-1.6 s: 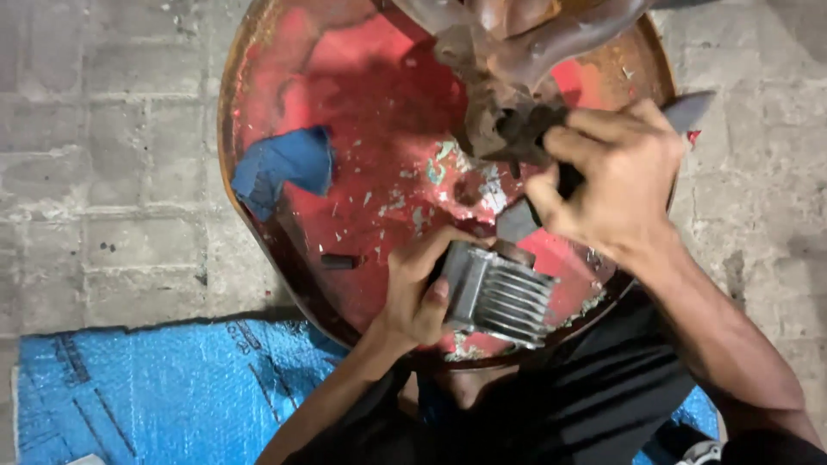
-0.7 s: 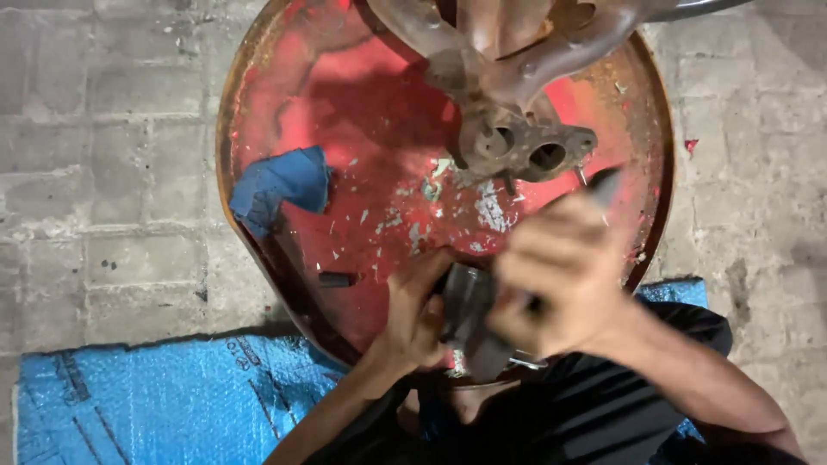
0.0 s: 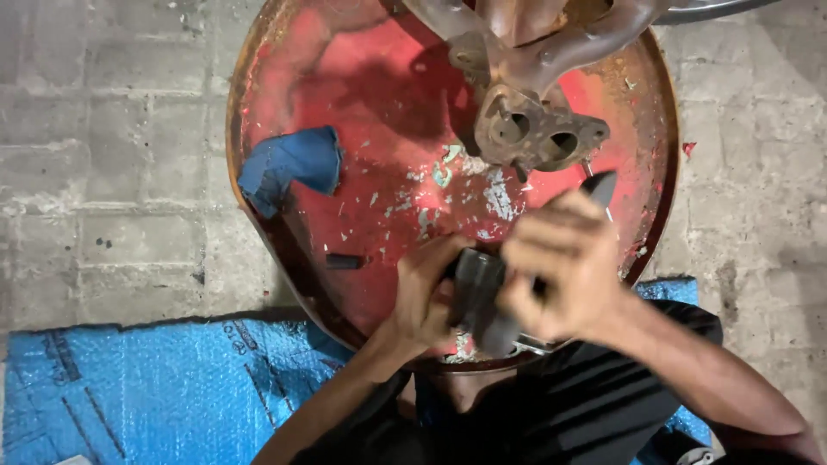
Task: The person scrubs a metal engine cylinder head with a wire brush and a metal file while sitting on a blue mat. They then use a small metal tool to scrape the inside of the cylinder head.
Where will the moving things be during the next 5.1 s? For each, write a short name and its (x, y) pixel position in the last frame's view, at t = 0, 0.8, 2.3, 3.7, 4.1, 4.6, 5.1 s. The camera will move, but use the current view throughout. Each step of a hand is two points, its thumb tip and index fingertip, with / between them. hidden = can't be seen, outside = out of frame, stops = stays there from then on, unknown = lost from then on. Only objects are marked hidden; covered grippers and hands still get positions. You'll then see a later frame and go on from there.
finned metal engine cylinder: (485, 297) (502, 296) (536, 286) (537, 316) (536, 319) (536, 324) (539, 325)
wire brush with dark handle: (548, 261) (548, 177) (631, 280) (649, 314) stops
thin metal rod tool: (591, 174) (591, 174) (591, 174) hidden hidden hidden (597, 382)
left hand: (452, 282)/(472, 273) (424, 310)/(474, 265) (478, 272)/(524, 243) (467, 375)/(593, 271) (488, 379)/(583, 276) (468, 380)/(583, 277) (534, 380)/(588, 281)
right hand: (524, 252)/(537, 264) (507, 211)/(526, 227) (595, 287)/(596, 285) (634, 317)/(643, 318) (582, 373)/(575, 361) (578, 379)/(567, 367) (579, 376)/(574, 363)

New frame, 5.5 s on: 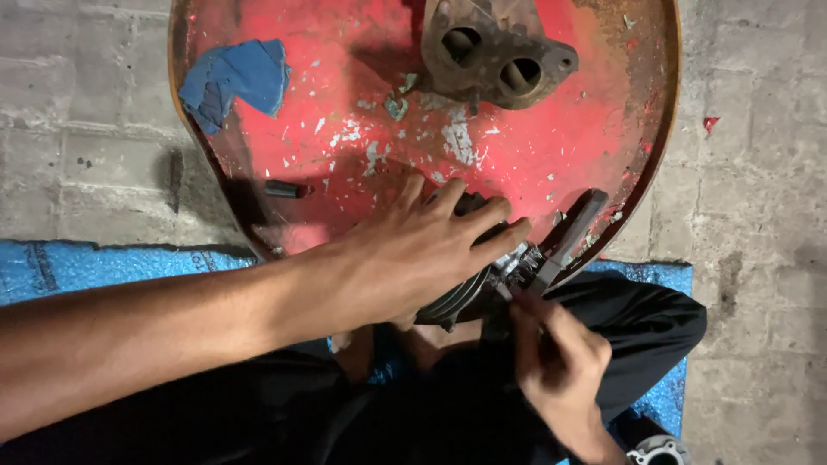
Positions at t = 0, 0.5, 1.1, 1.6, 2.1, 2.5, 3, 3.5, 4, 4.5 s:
finned metal engine cylinder: (468, 266) (464, 252) (457, 206) (457, 210) (458, 213) (461, 215) (463, 211) (459, 215) stops
thin metal rod tool: (519, 310) (556, 307) (547, 293) (506, 310) (520, 302) (514, 323) (518, 308) (513, 304) (513, 300) (503, 342)
left hand: (445, 332)/(524, 222) (402, 290)/(525, 216) (380, 217)/(523, 158) (395, 231)/(508, 169) (390, 221)/(506, 173) (396, 228)/(510, 171) (401, 216)/(514, 174) (403, 215)/(511, 175) (396, 209)/(509, 174) (381, 212)/(512, 179)
right hand: (511, 327)/(504, 323) (546, 313)/(550, 318) (547, 287)/(557, 277) (492, 304)/(506, 285) (497, 284)/(501, 282) (489, 287)/(498, 295) (489, 298)/(499, 305) (486, 301)/(493, 306) (491, 289)/(499, 292) (485, 299)/(491, 307)

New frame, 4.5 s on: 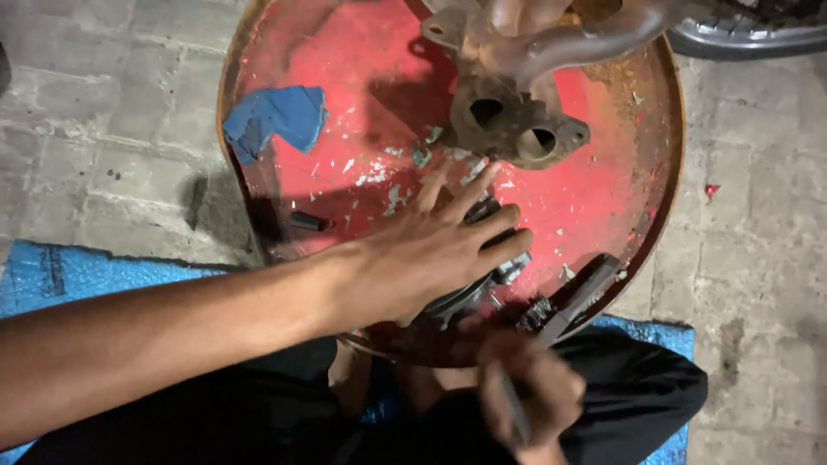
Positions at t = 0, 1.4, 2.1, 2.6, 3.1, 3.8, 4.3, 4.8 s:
finned metal engine cylinder: (474, 266) (474, 268) (475, 266) (478, 268) (474, 266) (474, 267) (475, 263) (422, 233)
thin metal rod tool: (512, 394) (489, 388) (497, 380) (497, 392) (488, 385) (503, 371) (602, 368) (575, 326)
left hand: (400, 255)/(527, 236) (408, 251)/(527, 234) (430, 247)/(526, 232) (428, 260)/(530, 235) (434, 259)/(528, 232) (434, 252)/(525, 229) (401, 291)/(522, 231) (433, 317)/(448, 152)
right hand: (495, 349)/(500, 356) (482, 363)/(491, 370) (454, 354)/(490, 356) (483, 363)/(501, 368) (459, 360)/(488, 370) (492, 336)/(502, 337) (595, 348)/(596, 363) (576, 308)/(581, 317)

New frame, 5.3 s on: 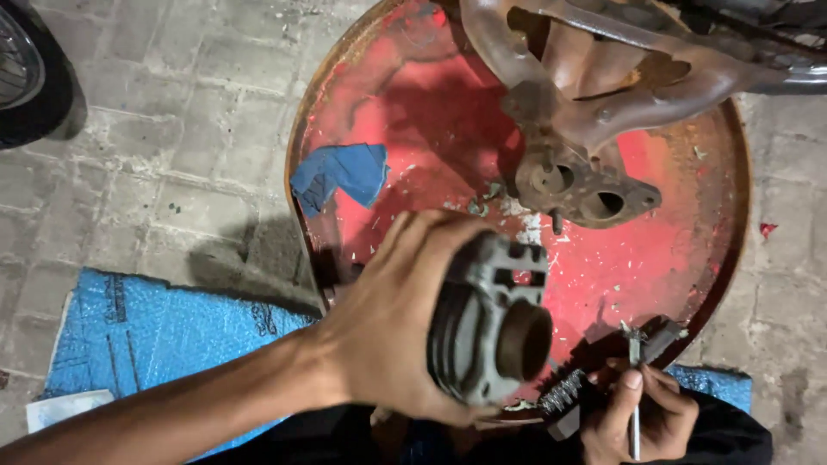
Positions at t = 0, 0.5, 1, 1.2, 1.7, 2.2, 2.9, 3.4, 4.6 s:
finned metal engine cylinder: (491, 318) (466, 282) (453, 282) (452, 282) (449, 282) (451, 281) (452, 279) (458, 287) (475, 293)
wire brush with dark handle: (605, 378) (605, 378) (605, 378) (605, 378) (605, 378) (605, 378) (605, 378) (605, 378) (665, 306)
thin metal rod tool: (634, 391) (633, 393) (616, 357) (619, 358) (543, 332) (617, 301) (635, 345) (585, 293) (549, 285)
left hand: (500, 408)/(483, 228) (494, 344)/(416, 228) (482, 344)/(406, 230) (481, 345)/(410, 230) (479, 342)/(406, 231) (480, 344)/(408, 227) (482, 345)/(410, 232) (497, 358)/(398, 246) (473, 366)/(444, 261)
right hand: (636, 372)/(643, 382) (633, 370)/(643, 377) (606, 336)/(618, 341) (598, 333)/(603, 327) (520, 312)/(522, 305) (596, 276)/(596, 274) (601, 313)/(602, 299) (541, 311)/(575, 260) (663, 325)/(669, 294)

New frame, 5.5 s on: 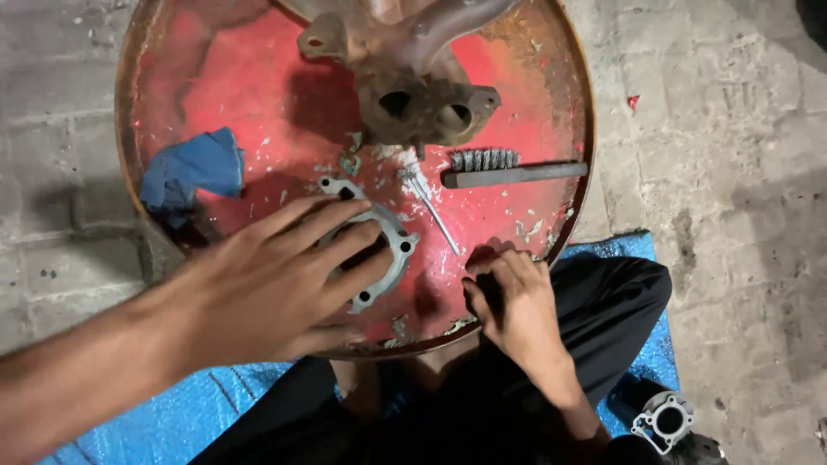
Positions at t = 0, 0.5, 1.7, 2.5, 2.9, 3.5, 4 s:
finned metal engine cylinder: (362, 245) (378, 252) (361, 242) (353, 239) (346, 234) stops
small flat scraper blade: (473, 277) (477, 279) (449, 248) (405, 252) (410, 250) (402, 245) (399, 238)
left hand: (365, 342)/(383, 254) (426, 292)/(430, 209) (403, 295)/(399, 225) (394, 292)/(392, 239) (399, 276)/(395, 240) (399, 263)/(405, 231) (405, 251)/(401, 237)
right hand: (467, 284)/(475, 276) (473, 292)/(484, 286) (471, 249)/(465, 246) (417, 271)/(428, 250) (422, 261)/(426, 249) (425, 250)/(424, 269) (424, 244)/(424, 265)

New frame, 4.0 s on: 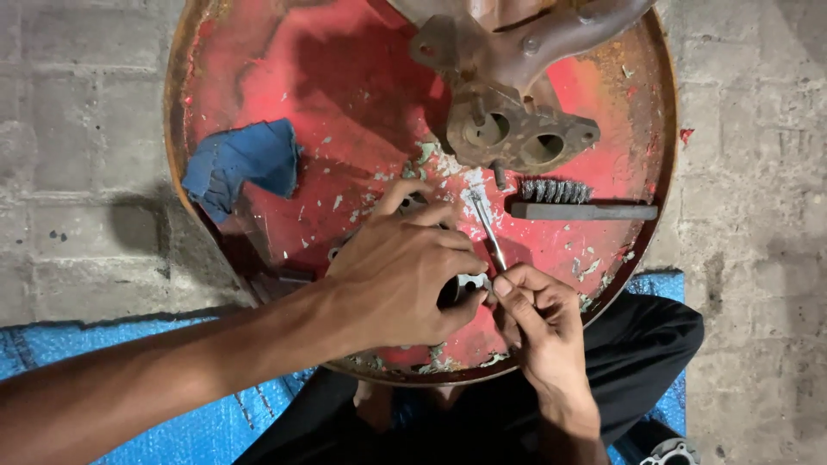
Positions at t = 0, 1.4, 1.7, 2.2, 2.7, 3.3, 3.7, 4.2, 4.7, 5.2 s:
small flat scraper blade: (494, 288) (494, 283) (493, 282) (493, 284) (494, 283) (521, 270) (508, 282) (509, 281) (512, 285) (514, 286)
right hand: (498, 283)/(493, 304) (498, 278)/(497, 302) (497, 276)/(495, 301) (495, 279)/(496, 303) (498, 277)/(496, 297) (519, 271)/(512, 264) (495, 282)/(501, 272) (499, 281)/(498, 272) (502, 277)/(495, 274) (503, 288)/(503, 276)

